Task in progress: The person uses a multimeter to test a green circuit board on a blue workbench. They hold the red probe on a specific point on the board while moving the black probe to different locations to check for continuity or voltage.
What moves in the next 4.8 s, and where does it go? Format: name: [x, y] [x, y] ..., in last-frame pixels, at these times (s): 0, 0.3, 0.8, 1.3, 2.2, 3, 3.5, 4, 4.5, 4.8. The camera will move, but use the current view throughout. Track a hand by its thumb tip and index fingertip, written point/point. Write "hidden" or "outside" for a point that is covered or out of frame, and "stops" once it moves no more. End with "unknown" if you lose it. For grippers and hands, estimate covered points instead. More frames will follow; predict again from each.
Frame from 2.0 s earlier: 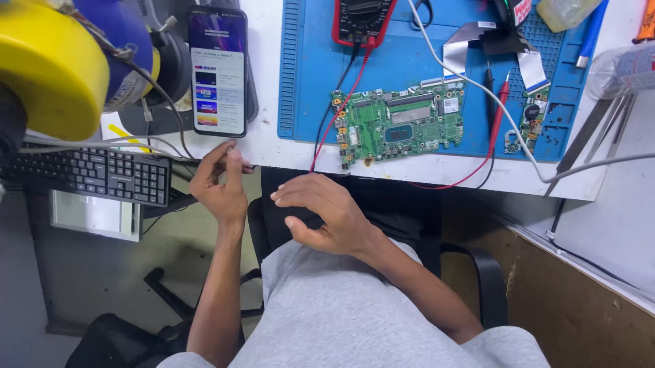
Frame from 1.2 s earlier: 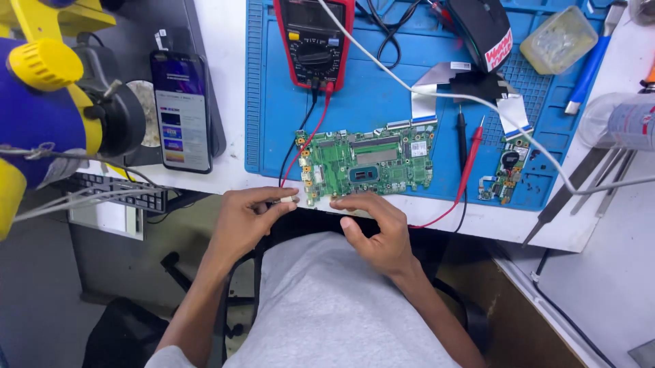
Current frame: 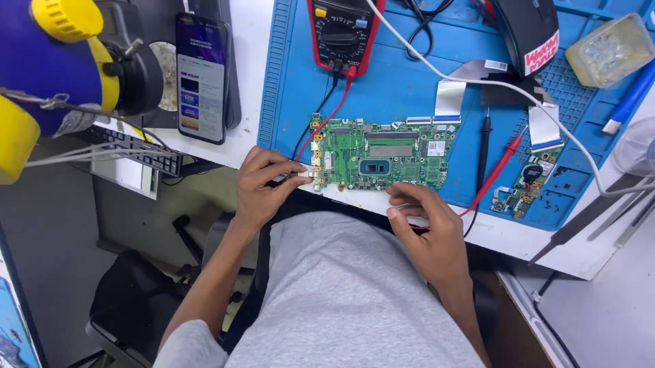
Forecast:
red multimeter probe: [499, 166] [499, 166] [499, 166] [499, 166] [499, 166] [363, 206] [379, 200] [386, 201] [406, 203] [414, 210]
black multimeter probe: [484, 148] [484, 148] [484, 148] [484, 148] [484, 148] [346, 198] [297, 182] [297, 184] [312, 186] [316, 190]
left hand: [310, 174]/[305, 167] [311, 175]/[304, 166] [309, 173]/[305, 166] [310, 172]/[305, 170] [311, 170]/[310, 166] [321, 211]/[344, 198] [310, 186]/[311, 176] [313, 184]/[313, 174] [311, 173]/[326, 171] [298, 169]/[318, 169]
right hand: [391, 208]/[394, 186] [392, 203]/[399, 171] [405, 180]/[452, 157] [415, 177]/[447, 156] [476, 173]/[501, 170] [348, 222]/[361, 218] [367, 218]/[369, 196] [376, 217]/[380, 192] [396, 216]/[393, 195] [392, 212]/[403, 202]

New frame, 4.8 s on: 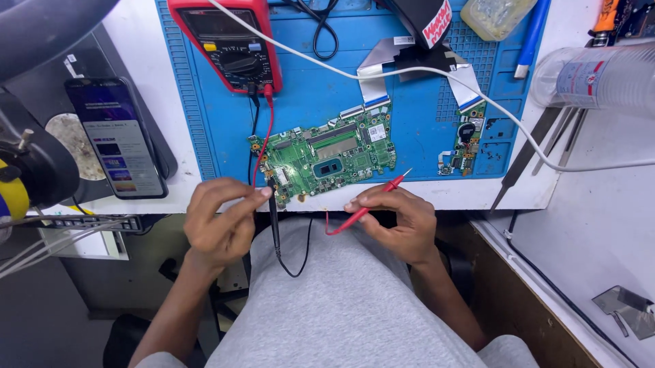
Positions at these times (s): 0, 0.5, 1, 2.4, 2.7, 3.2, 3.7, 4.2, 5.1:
red multimeter probe: [372, 200] [330, 176] [328, 152] [318, 154] stops
black multimeter probe: [273, 215] [294, 220] stops
left hand: [248, 201]/[267, 196] [332, 190]/[340, 178] [318, 155]/[328, 149] [346, 159]/[353, 151] [346, 158]/[353, 151] [347, 162]/[354, 156] stops
right hand: [351, 213]/[358, 200] [321, 189]/[326, 162] [367, 166]/[372, 155] [388, 158]/[391, 146] [387, 158]/[390, 146] [387, 158]/[388, 146] [390, 162]/[388, 155] [468, 178]/[474, 172] [449, 176]/[459, 167]

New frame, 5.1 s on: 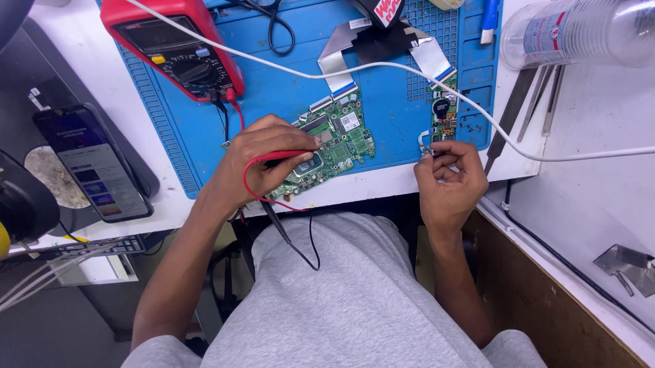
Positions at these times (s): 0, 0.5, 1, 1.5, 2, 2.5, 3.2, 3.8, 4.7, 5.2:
red multimeter probe: [286, 154] [284, 154] [283, 152] [283, 153] [283, 152] [283, 151] [280, 152] [279, 151] [185, 146] [181, 140]
black multimeter selector dial: [195, 74] [195, 74] [195, 74] [195, 74] [195, 74] [195, 74] [195, 74] [195, 74] [178, 71] [186, 79]
left hand: [313, 155]/[321, 149] [312, 155]/[320, 149] [313, 154]/[321, 147] [313, 154]/[321, 147] [312, 153]/[320, 146] [313, 154]/[321, 146] [310, 154]/[317, 147] [310, 154]/[318, 146] [176, 88]/[175, 72] [156, 90]/[187, 87]
right hand: [427, 156]/[435, 146] [428, 155]/[436, 145] [428, 155]/[437, 146] [428, 153]/[436, 146] [428, 153]/[436, 146] [428, 153]/[435, 146] [430, 153]/[436, 144] [427, 154]/[436, 145] [215, 90]/[205, 32] [202, 89]/[194, 31]

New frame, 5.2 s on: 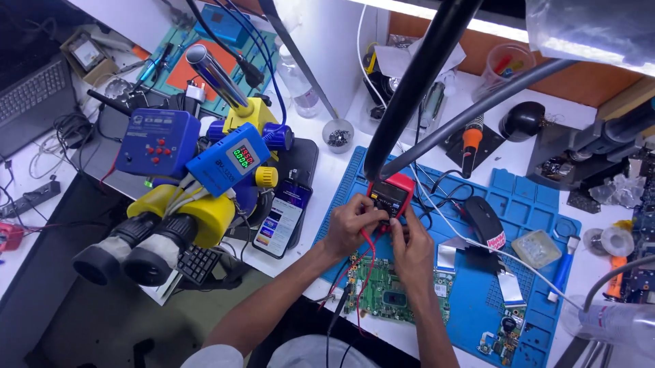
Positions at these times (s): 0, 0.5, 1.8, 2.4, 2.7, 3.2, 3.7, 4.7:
red multimeter probe: [364, 234] [362, 234] [367, 234] [359, 247] [363, 259] [382, 251] [401, 268] [404, 277]
left hand: [376, 208]/[389, 216] [387, 217]/[381, 209] [391, 212]/[391, 208] [387, 220]/[387, 221] [379, 252]/[395, 254] [411, 261]/[413, 250] [426, 281]/[431, 277] [425, 291]/[428, 290]
right hand: [394, 221]/[407, 199] [397, 222]/[409, 200] [398, 221]/[410, 200] [400, 222]/[413, 202] [396, 253]/[390, 242] [418, 249]/[417, 246] [476, 308]/[465, 315] [456, 311]/[448, 318]

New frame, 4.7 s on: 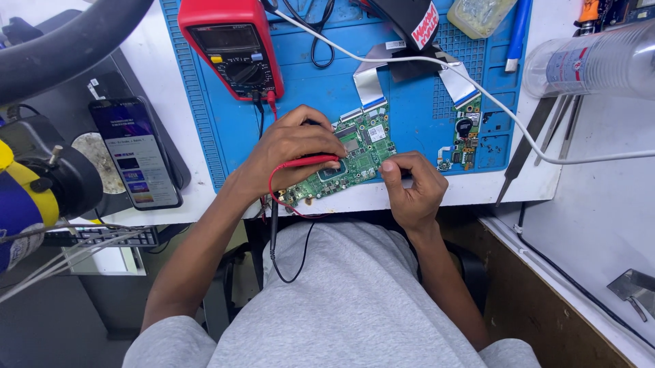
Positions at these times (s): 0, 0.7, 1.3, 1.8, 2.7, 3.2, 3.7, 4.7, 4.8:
right hand: [391, 158]/[385, 168] [390, 159]/[385, 168] [390, 159]/[385, 168] [405, 166]/[398, 174] [444, 167]/[458, 162] [444, 164]/[456, 156] [443, 168]/[450, 158] stops

